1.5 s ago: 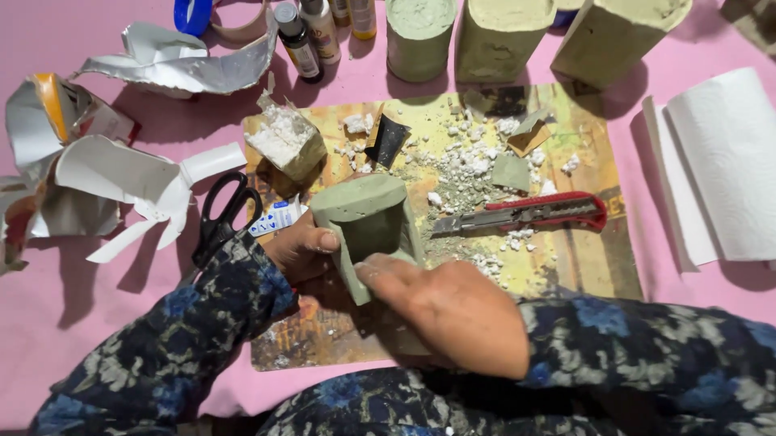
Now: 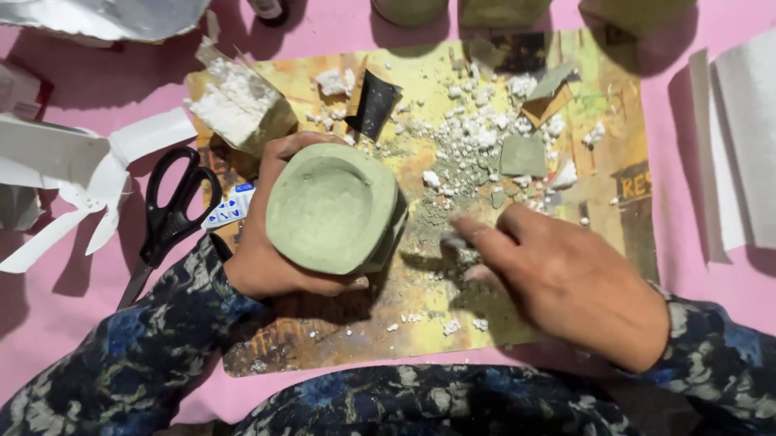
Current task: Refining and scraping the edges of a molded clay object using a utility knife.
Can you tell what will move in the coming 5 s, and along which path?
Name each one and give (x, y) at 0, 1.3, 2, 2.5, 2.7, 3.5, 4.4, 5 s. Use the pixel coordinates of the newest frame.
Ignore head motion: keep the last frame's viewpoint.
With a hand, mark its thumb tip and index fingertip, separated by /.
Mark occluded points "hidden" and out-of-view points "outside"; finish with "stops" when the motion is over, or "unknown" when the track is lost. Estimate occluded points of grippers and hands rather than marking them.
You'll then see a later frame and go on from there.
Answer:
red utility knife: (533, 240) (527, 244) (516, 250) (514, 251) (516, 252) (523, 253) (512, 252) (519, 244)
right hand: (482, 274)/(462, 221) (412, 243)/(457, 240) (408, 244)/(449, 244) (409, 246)/(448, 246) (406, 249)/(447, 248) (409, 247)/(453, 247) (402, 250)/(440, 251) (403, 242)/(438, 241)

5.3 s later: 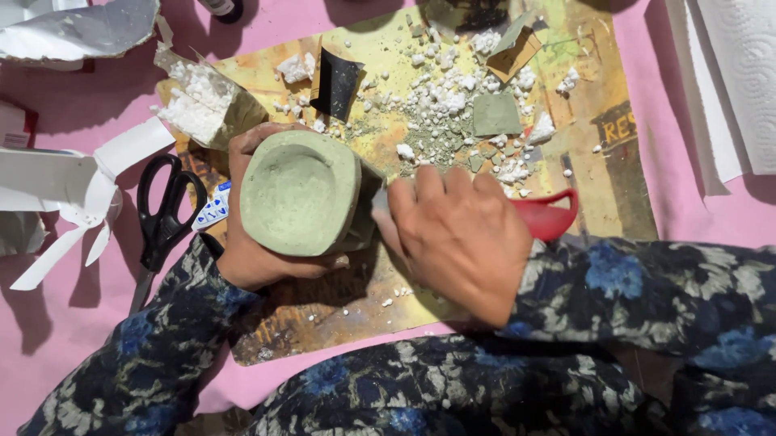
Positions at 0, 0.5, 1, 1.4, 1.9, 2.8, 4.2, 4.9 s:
red utility knife: (479, 214) (477, 226) (477, 226) (476, 231) (475, 225) (480, 217) (468, 222) (466, 226)
right hand: (383, 216)/(426, 213) (380, 228)/(421, 223) (381, 227)/(423, 226) (381, 235)/(419, 229) (381, 229)/(420, 223) (389, 211)/(427, 214) (384, 213)/(412, 215) (385, 217)/(419, 214)

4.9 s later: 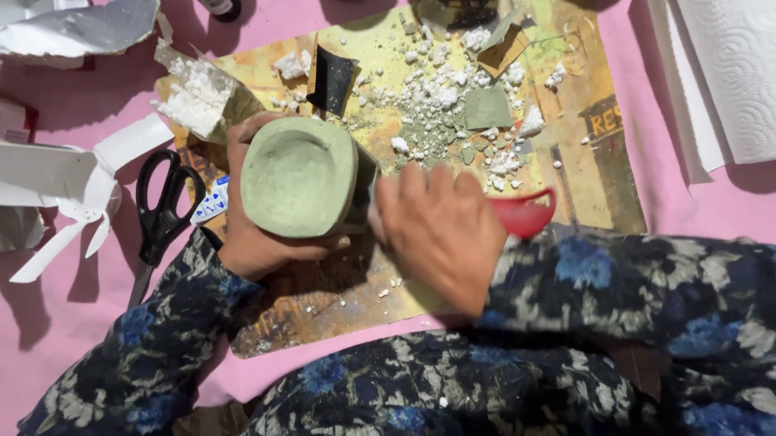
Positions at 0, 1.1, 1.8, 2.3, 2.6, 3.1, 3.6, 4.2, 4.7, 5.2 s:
green hollow molded clay holder: (304, 179) (306, 178) (335, 224) (377, 224) (302, 199) (302, 209) (300, 213) (277, 223) (286, 210) (262, 160)
red utility knife: (461, 213) (465, 215) (569, 198) (593, 202) (573, 176) (486, 184) (486, 184) (474, 172) (497, 169) (497, 169)
left hand: (341, 240)/(277, 127) (344, 241)/(279, 122) (371, 256)/(312, 165) (379, 241)/(409, 189) (291, 272)/(285, 107) (288, 266)/(297, 122) (284, 274)/(310, 126) (212, 258)/(301, 136) (224, 237)/(294, 132) (191, 181)/(255, 116)
right hand: (381, 209)/(415, 205) (378, 215)/(413, 210) (491, 196)/(535, 193) (512, 203)/(544, 198) (505, 183)/(533, 163) (426, 273)/(405, 246) (359, 303)/(343, 249) (438, 225)/(406, 192) (350, 294)/(289, 252) (363, 257)/(377, 153)

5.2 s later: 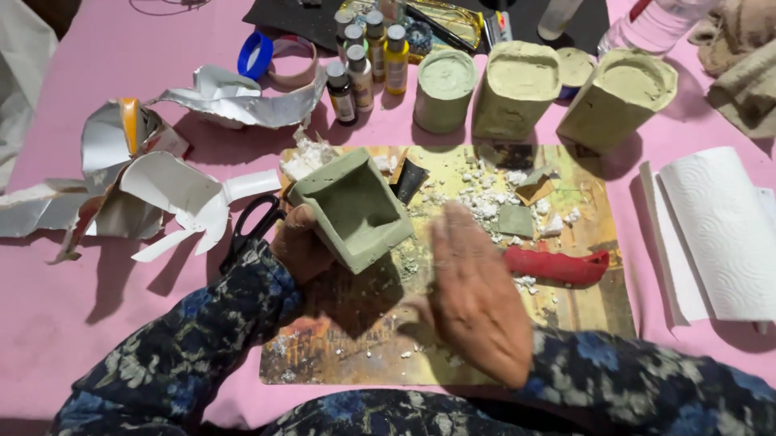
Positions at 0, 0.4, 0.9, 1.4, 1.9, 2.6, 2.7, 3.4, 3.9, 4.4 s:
green hollow molded clay holder: (354, 211) (362, 196) (372, 216) (377, 228) (384, 237) stops
red utility knife: (533, 263) (533, 263) (527, 248) (540, 291) (505, 311) (510, 292) (508, 287) (503, 292) (501, 296) (501, 290)
left hand: (311, 207)/(356, 183) (320, 200)/(355, 177) (348, 230)/(369, 173) (370, 271)/(378, 179) (384, 289)/(374, 192) (383, 295)/(375, 192) stops
right hand: (411, 297)/(451, 218) (381, 335)/(381, 257) (476, 254)/(481, 218) (508, 285)/(515, 271) (463, 307)/(495, 304) (454, 279)/(491, 287) (454, 278)/(491, 294) (449, 283)/(491, 291) (449, 291)/(491, 298) (447, 287)/(488, 299)

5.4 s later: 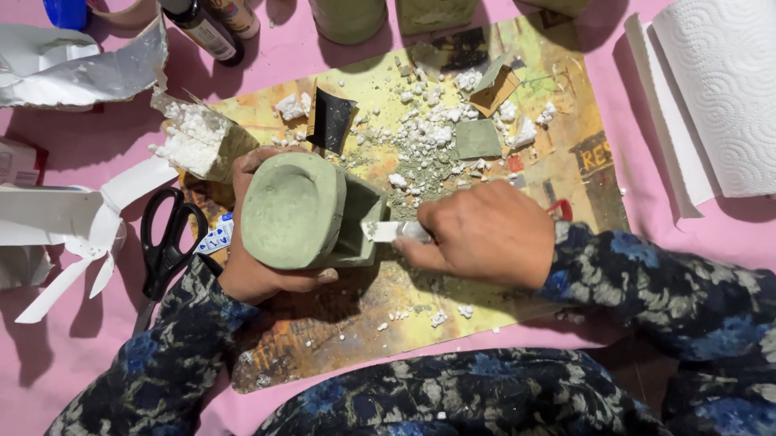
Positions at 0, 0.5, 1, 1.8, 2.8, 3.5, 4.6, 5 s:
red utility knife: (467, 225) (480, 209) (479, 208) (482, 229) (459, 205) (453, 217) stops
left hand: (328, 274)/(277, 152) (330, 274)/(278, 155) (328, 272)/(275, 154) (224, 212)/(307, 158) (312, 268)/(261, 151) (324, 271)/(267, 157) (346, 274)/(276, 163) (347, 277)/(277, 166)
right hand: (402, 239)/(460, 239) (412, 228)/(472, 228) (412, 229)/(470, 234) (431, 242)/(433, 216) (397, 193)/(425, 201) (388, 207)/(425, 220) stops

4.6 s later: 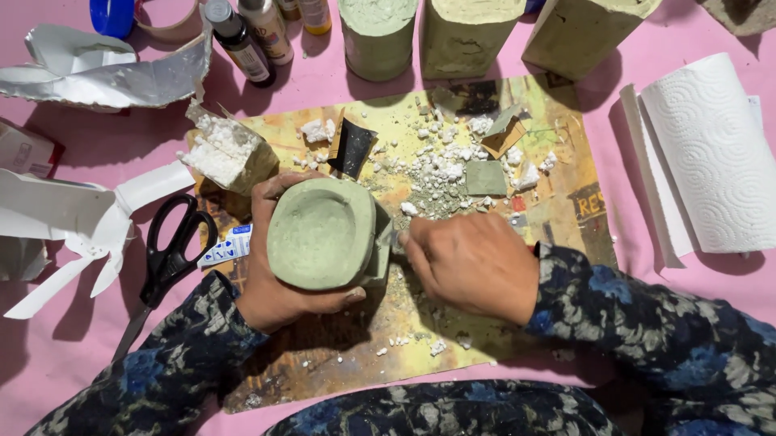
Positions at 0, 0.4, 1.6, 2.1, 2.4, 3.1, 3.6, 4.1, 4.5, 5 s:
red utility knife: (461, 248) (462, 247) (463, 238) (460, 243) (460, 243) (454, 264) (454, 275) (454, 264) (452, 268) (452, 270)
right hand: (406, 235)/(435, 247) (408, 231)/(436, 243) (403, 220)/(434, 235) (399, 234)/(429, 245) (399, 240)/(429, 254) (396, 252)/(430, 268) (398, 265)/(428, 279) (396, 257)/(426, 273) (397, 260)/(425, 270) (400, 256)/(432, 275)

